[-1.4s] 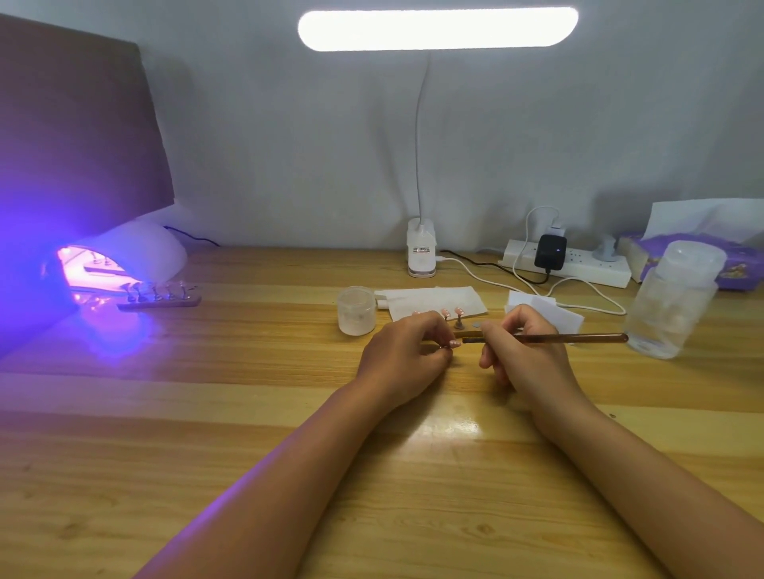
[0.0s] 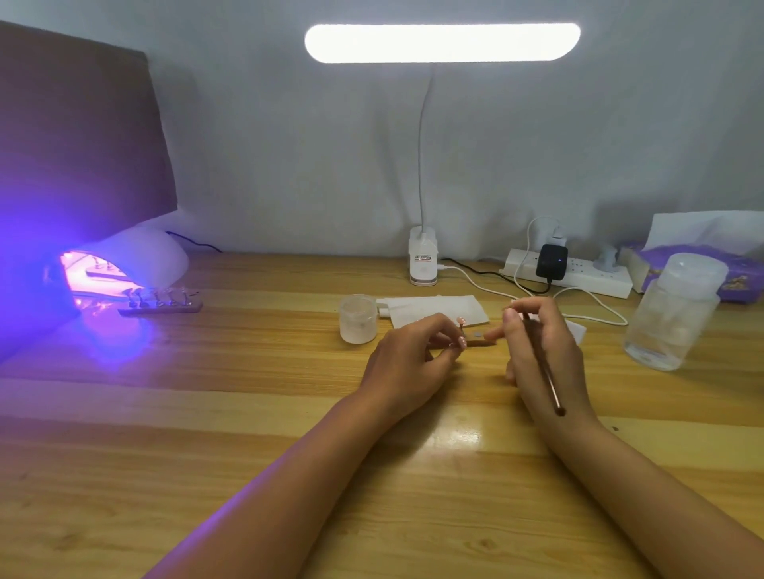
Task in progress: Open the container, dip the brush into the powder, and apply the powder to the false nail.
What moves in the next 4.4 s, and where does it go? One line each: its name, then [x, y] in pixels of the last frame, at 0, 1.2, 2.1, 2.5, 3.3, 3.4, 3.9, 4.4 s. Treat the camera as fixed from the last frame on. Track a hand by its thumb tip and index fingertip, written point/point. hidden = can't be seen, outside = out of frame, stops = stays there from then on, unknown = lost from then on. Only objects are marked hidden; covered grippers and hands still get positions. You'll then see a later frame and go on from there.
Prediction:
brown nail brush: [541, 362] [531, 366] [546, 349] [532, 359] [543, 366] [540, 367] [543, 353] [566, 347]
small frosted powder jar: [358, 319] [358, 319] [358, 319] [358, 319] [358, 319] [358, 319] [359, 317] [456, 325]
black jar lid: hidden hidden hidden hidden [534, 344] [533, 343] [527, 318] [512, 306]
wooden stand with false nails: [468, 341] [468, 341] [455, 340] [462, 358] [473, 356] [473, 356] [488, 356] [488, 356]
pink false nail on metal holder: [461, 343] [466, 333] [507, 323] [499, 337] [494, 342] stops
left hand: [462, 346]/[465, 345] [469, 334]/[458, 316] [432, 341]/[409, 307] [433, 358]/[426, 326] [434, 345]/[422, 312] [437, 348]/[425, 311] [383, 329]/[339, 309] [475, 348]/[447, 301]
right hand: [508, 308]/[505, 310] [468, 339]/[492, 314] [504, 322]/[532, 303] [494, 337]/[515, 315] [515, 349]/[544, 324] [511, 348]/[546, 327] [505, 330]/[544, 294] [500, 321]/[531, 278]

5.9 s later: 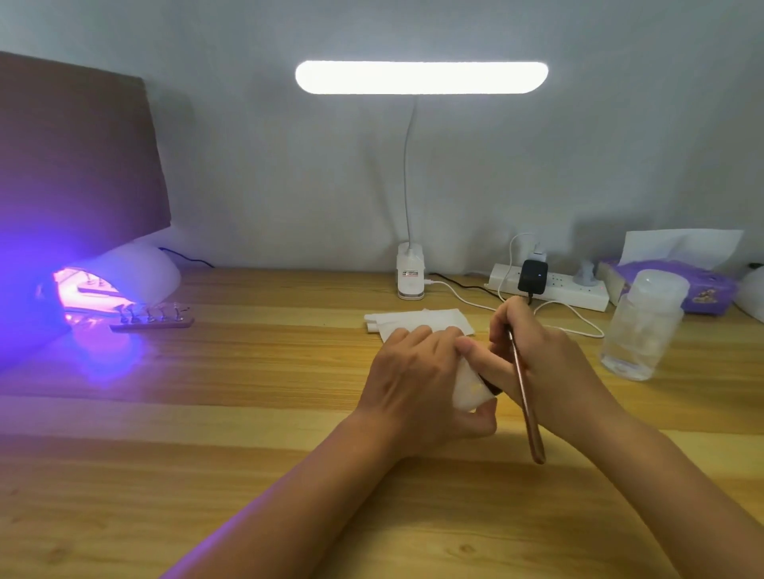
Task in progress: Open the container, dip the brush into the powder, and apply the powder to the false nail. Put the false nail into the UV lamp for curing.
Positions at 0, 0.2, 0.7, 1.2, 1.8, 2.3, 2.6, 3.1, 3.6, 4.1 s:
brown nail brush: [522, 384] [524, 381] [584, 375] [550, 336] [505, 342] [498, 349] stops
small frosted powder jar: [470, 384] [472, 384] [436, 339] [355, 337] stops
black jar lid: [491, 383] [487, 375] [446, 322] [354, 320] stops
wooden stand with false nails: [454, 368] [454, 368] [454, 368] [454, 368] [443, 362] [421, 354] [438, 357] [645, 334] outside hidden
pink false nail on metal holder: [476, 354] [476, 354] [476, 354] [476, 354] [475, 354] [443, 338] [448, 338] [591, 311] hidden hidden
left hand: [493, 398]/[459, 357] [506, 399]/[473, 353] [466, 346]/[428, 313] [377, 339]/[325, 306] [426, 369]/[414, 340] [432, 371]/[414, 356] [439, 373]/[420, 367] [455, 346]/[441, 365] [461, 367]/[434, 378] unknown
right hand: [467, 349]/[492, 338] [477, 336]/[497, 338] [514, 291]/[505, 306] [565, 292]/[536, 290] [481, 331]/[479, 323] [440, 391]/[470, 335] [398, 398]/[469, 319] [523, 417]/[611, 287] outside unknown

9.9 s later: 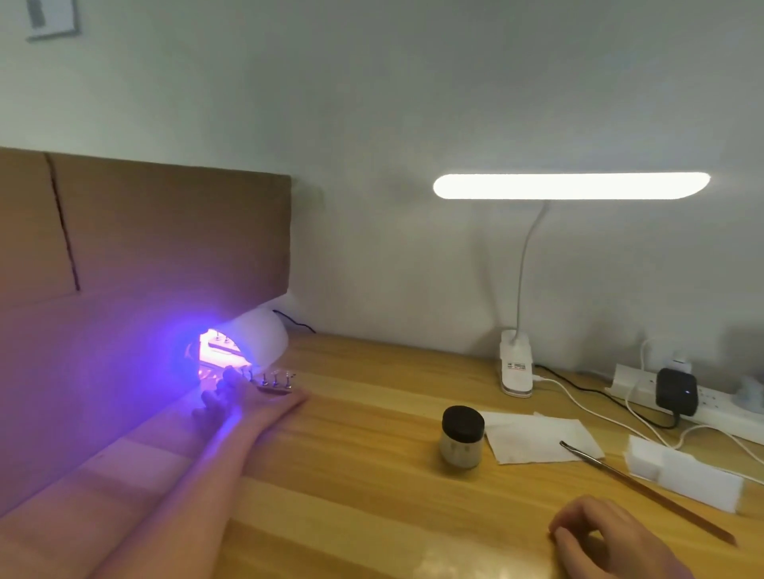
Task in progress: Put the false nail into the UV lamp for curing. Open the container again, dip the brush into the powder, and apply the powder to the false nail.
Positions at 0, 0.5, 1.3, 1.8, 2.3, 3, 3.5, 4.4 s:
small frosted powder jar: [462, 444] [462, 444] [462, 444] [462, 444] [463, 441] [523, 492] [500, 461] [584, 544]
black jar lid: [463, 423] [463, 423] [463, 423] [463, 423] [464, 418] [532, 466] [511, 441] [645, 532]
wooden stand with false nails: [263, 386] [284, 418] [571, 538] [577, 528] [567, 515] [576, 500] [596, 518] [580, 504]
pink false nail on metal holder: hidden hidden [530, 504] [534, 496] [528, 486] [543, 491] [554, 494] hidden
left hand: [317, 387]/[244, 386] [333, 422]/[268, 400] [585, 540]/[511, 460] [481, 429]/[421, 390] [489, 448]/[450, 410] [559, 519]/[533, 467] [542, 486]/[499, 436] outside/[592, 519]
right hand: [540, 525]/[540, 527] [552, 517]/[552, 526] [590, 555]/[591, 526] [604, 538]/[600, 502] [596, 526]/[604, 465] [579, 564]/[605, 459] [591, 529]/[645, 444] [611, 527]/[598, 511]

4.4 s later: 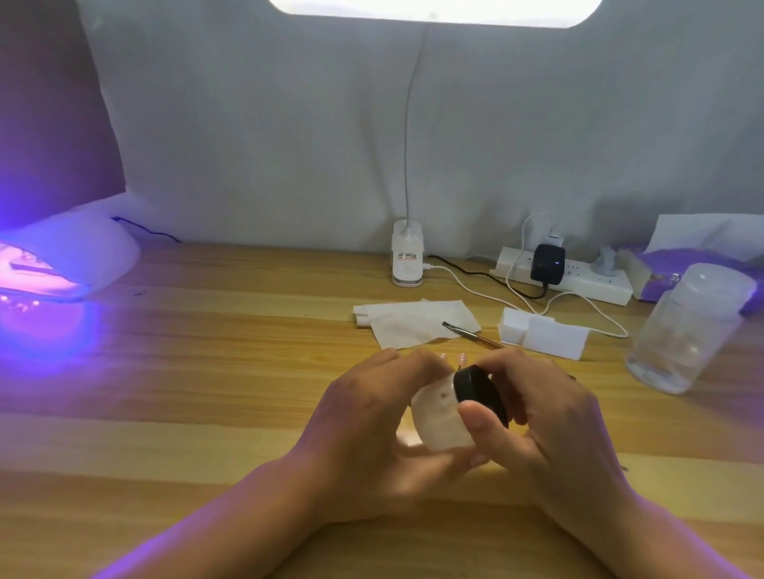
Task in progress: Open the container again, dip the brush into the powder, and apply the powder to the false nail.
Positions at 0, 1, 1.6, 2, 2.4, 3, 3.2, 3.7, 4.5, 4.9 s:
brown nail brush: [492, 344] [492, 344] [492, 344] [547, 322] [519, 350] [523, 371] [571, 389] [519, 428] [507, 437] [521, 433]
small frosted powder jar: [444, 413] [366, 329] [351, 323] [363, 327] [384, 345] [426, 401] stops
black jar lid: [481, 395] [507, 372] [513, 362] stops
left hand: [488, 449]/[455, 388] [397, 335]/[357, 316] [380, 319]/[344, 312] [398, 325]/[365, 317] [421, 367]/[370, 320] [465, 443]/[413, 368] [468, 453]/[415, 377] [469, 449]/[412, 375] stops
right hand: [463, 394]/[461, 380] [493, 386]/[515, 351] [532, 363]/[532, 354] [552, 336]/[557, 323] [475, 382]/[506, 345] [503, 374]/[500, 347] [557, 374]/[543, 356] [474, 410]/[482, 399] [467, 421]/[472, 411] [478, 412]/[479, 404]

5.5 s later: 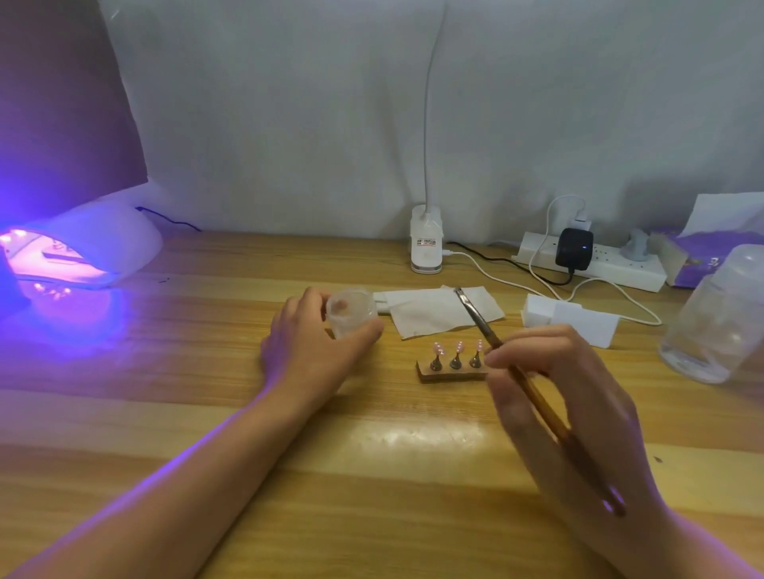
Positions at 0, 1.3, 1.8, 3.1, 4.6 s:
brown nail brush: [537, 400] [549, 361] [587, 373] [602, 392] [585, 403]
pink false nail on metal holder: [437, 355] [441, 359] [449, 378] [456, 391] [453, 386]
left hand: [385, 320]/[348, 305] [442, 363]/[442, 359] [449, 391]/[454, 385] [458, 401]/[462, 393] [456, 400]/[458, 390]
right hand: [494, 372]/[488, 357] [513, 342]/[488, 336] [517, 332]/[508, 345] [491, 368]/[520, 387] [479, 377]/[502, 381]

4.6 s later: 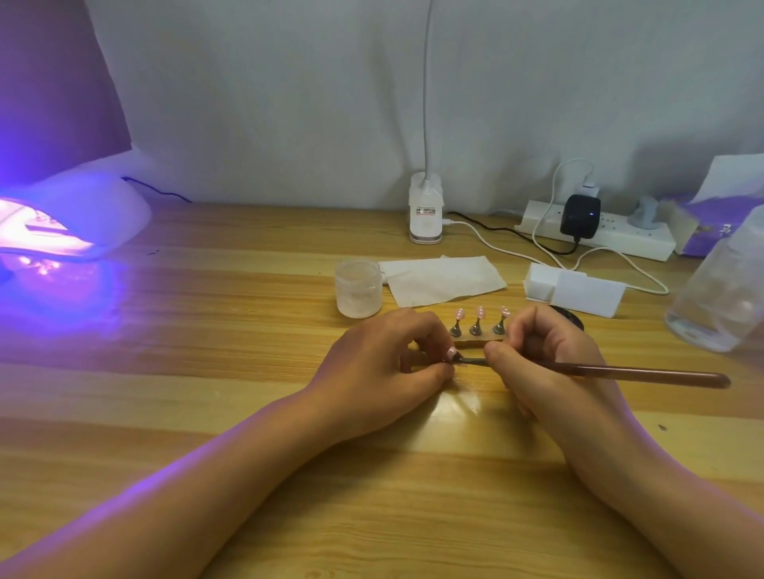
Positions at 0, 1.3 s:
brown nail brush: [591, 371] [600, 350]
right hand: [479, 346]/[504, 350] [512, 301]/[497, 330]

